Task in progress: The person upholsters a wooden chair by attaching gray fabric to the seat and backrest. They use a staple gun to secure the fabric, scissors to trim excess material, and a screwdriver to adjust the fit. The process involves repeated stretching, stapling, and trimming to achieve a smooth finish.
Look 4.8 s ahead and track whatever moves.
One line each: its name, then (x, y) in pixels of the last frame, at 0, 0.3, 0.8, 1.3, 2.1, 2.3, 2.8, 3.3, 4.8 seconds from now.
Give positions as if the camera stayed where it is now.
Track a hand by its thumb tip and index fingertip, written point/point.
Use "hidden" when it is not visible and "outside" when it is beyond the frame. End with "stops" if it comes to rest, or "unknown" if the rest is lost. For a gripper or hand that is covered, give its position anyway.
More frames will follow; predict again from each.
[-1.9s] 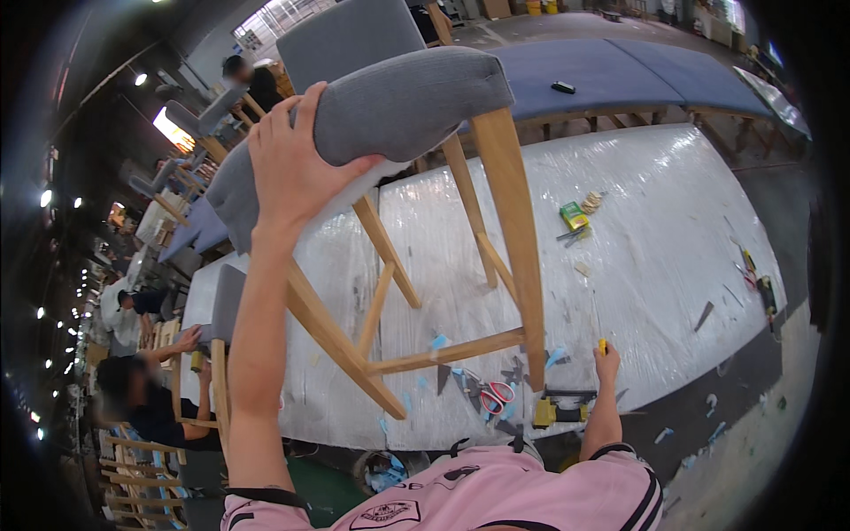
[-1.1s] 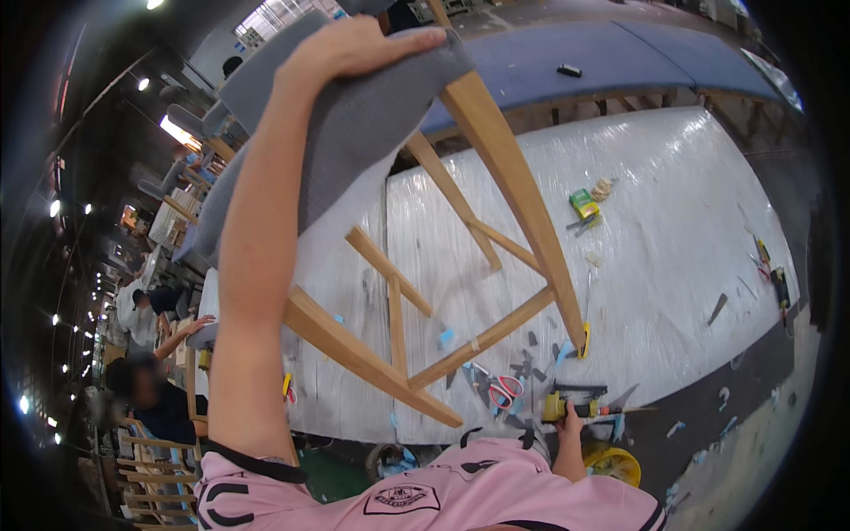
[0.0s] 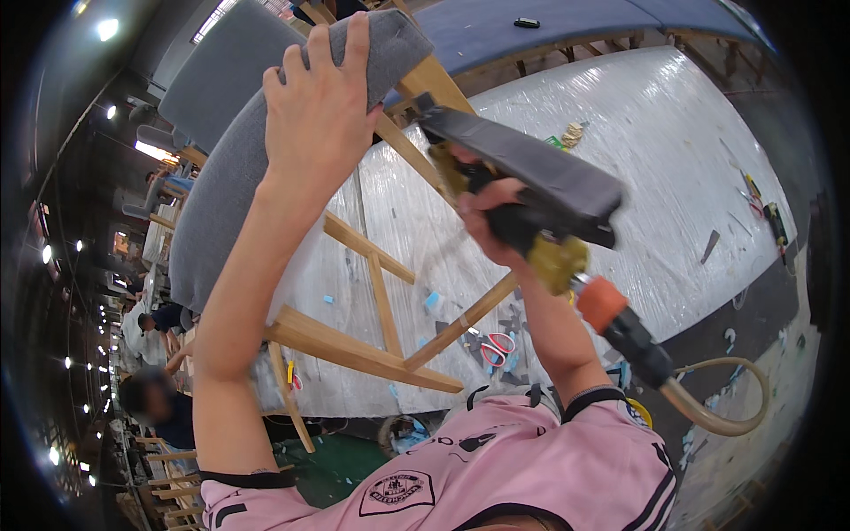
wooden chair with gray upholstery: (332, 173) (335, 176) (310, 183) (307, 177) (310, 173) (298, 190) (297, 183) (306, 174) (300, 192)
yellow and black pneumatic staple gun: (525, 192) (483, 190) (457, 150) (469, 155) (453, 184) (447, 157) (441, 156) (445, 182) (419, 212)
left hand: (367, 97)/(361, 16) (372, 115)/(376, 23) (325, 44)/(267, 11) (360, 103)/(329, 38) (353, 144)/(352, 44) (292, 67)/(241, 34) (343, 115)/(311, 50) (339, 145)/(322, 58) (323, 166)/(306, 83)
right hand: (463, 212)/(482, 199) (440, 211)/(451, 192) (430, 170)/(430, 159) (436, 169)/(429, 142) (422, 207)/(437, 190) (414, 183)/(408, 159) (417, 175)/(402, 150) (412, 216)/(418, 191) (394, 232)/(398, 210)

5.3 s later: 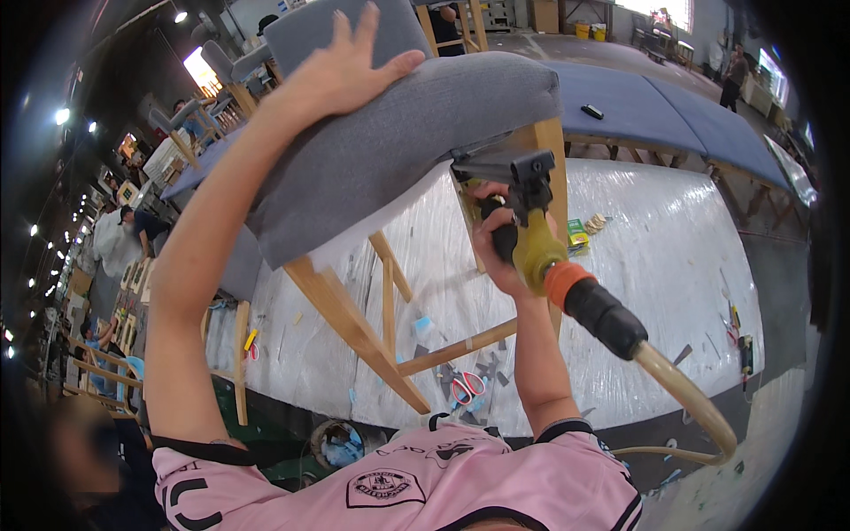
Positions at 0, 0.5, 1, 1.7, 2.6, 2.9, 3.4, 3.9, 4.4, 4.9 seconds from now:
wooden chair with gray upholstery: (398, 173) (395, 180) (417, 168) (386, 164) (396, 163) (389, 160) (384, 150) (393, 164) (381, 172) (379, 161)
yellow and black pneumatic staple gun: (515, 210) (538, 228) (514, 256) (499, 200) (471, 251) (497, 225) (493, 222) (468, 250) (472, 220) (471, 240)
left hand: (426, 68)/(391, 23) (438, 152)/(446, 82) (419, 169)/(462, 101) (418, 97)/(406, 56) (394, 170)/(433, 104) (402, 99)/(374, 22) (400, 146)/(396, 80) (379, 171)/(406, 94) (377, 108)/(348, 52) (372, 167)/(373, 97)
right hand: (482, 220)/(489, 208) (477, 229)/(485, 232) (466, 259)/(465, 240) (464, 210)/(460, 186) (433, 260)/(436, 246) (451, 236)/(456, 203) (444, 223)/(443, 197) (428, 254)/(432, 234) (429, 225)/(423, 206) (413, 253)/(419, 252)

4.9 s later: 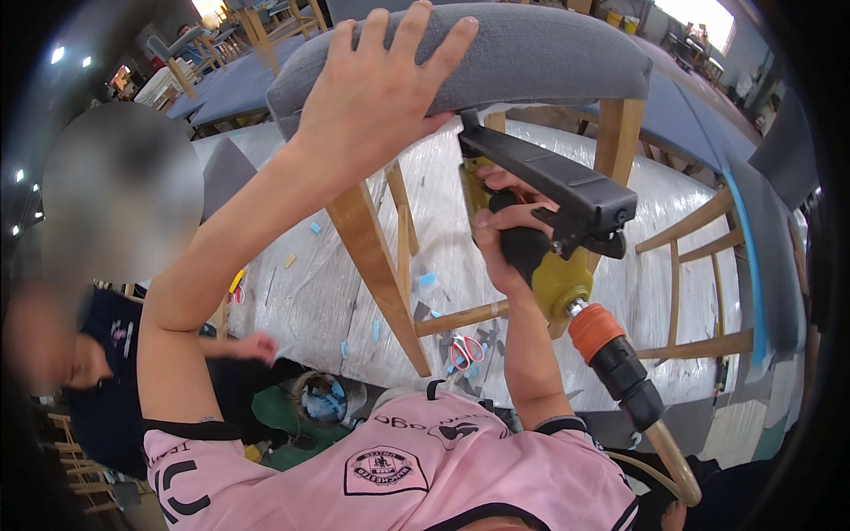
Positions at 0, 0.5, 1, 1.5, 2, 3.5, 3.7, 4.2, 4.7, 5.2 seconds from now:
wooden chair with gray upholstery: (458, 100) (435, 118) (435, 104) (456, 116) (485, 101) (425, 112) (418, 124) (441, 91) (425, 120) (435, 129)
yellow and black pneumatic staple gun: (545, 212) (513, 220) (525, 179) (498, 236) (469, 225) (558, 387) stops
red and white scissors: (462, 350) (462, 350) (462, 350) (462, 350) (462, 350) (462, 350) (460, 344) (477, 357) (440, 314) (385, 249)
left hand: (440, 104)/(476, 23) (445, 93)/(482, 37) (443, 87)/outside (405, 125)/(438, 25) (385, 132)/(435, 28) (260, 34)/(271, 20) (255, 45)/(270, 28) (346, 92)/(295, 11) (347, 157)/(311, 32) (347, 176)/(320, 47)
right hand: (476, 215)/(488, 216) (467, 224)/(481, 228) (474, 185)/(491, 186) (443, 230)/(454, 207) (425, 237)/(444, 224) (513, 370)/(513, 372) (462, 362)/(463, 359) (473, 371)/(480, 354) (426, 317)/(457, 270) (378, 267)/(398, 209)

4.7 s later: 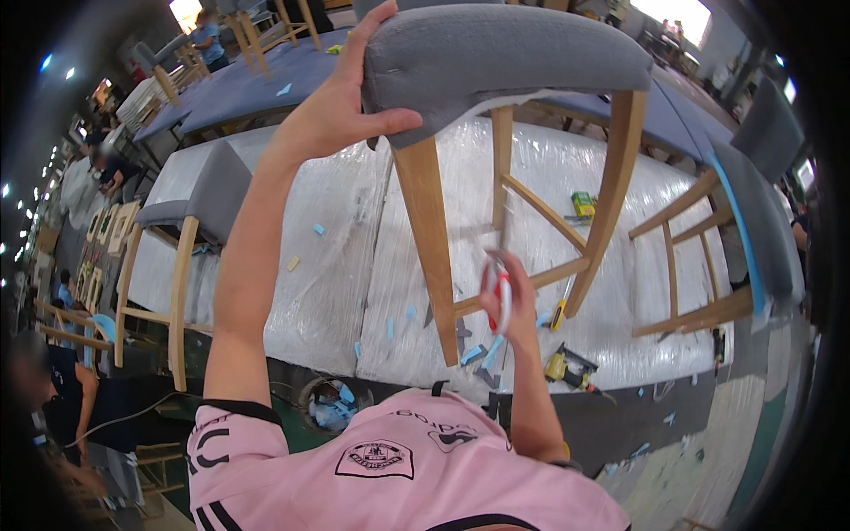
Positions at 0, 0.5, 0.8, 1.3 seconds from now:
wooden chair with gray upholstery: (498, 100) (511, 106) stops
red and white scissors: (501, 281) (464, 213) stops
left hand: (418, 129)/(394, 9) (419, 147)/(411, 21) (421, 138)/(412, 23) (425, 136)/(415, 25)
right hand: (471, 294)/(496, 248) (441, 239)/(453, 185) (437, 240)/(454, 186) (439, 226)/(455, 182)

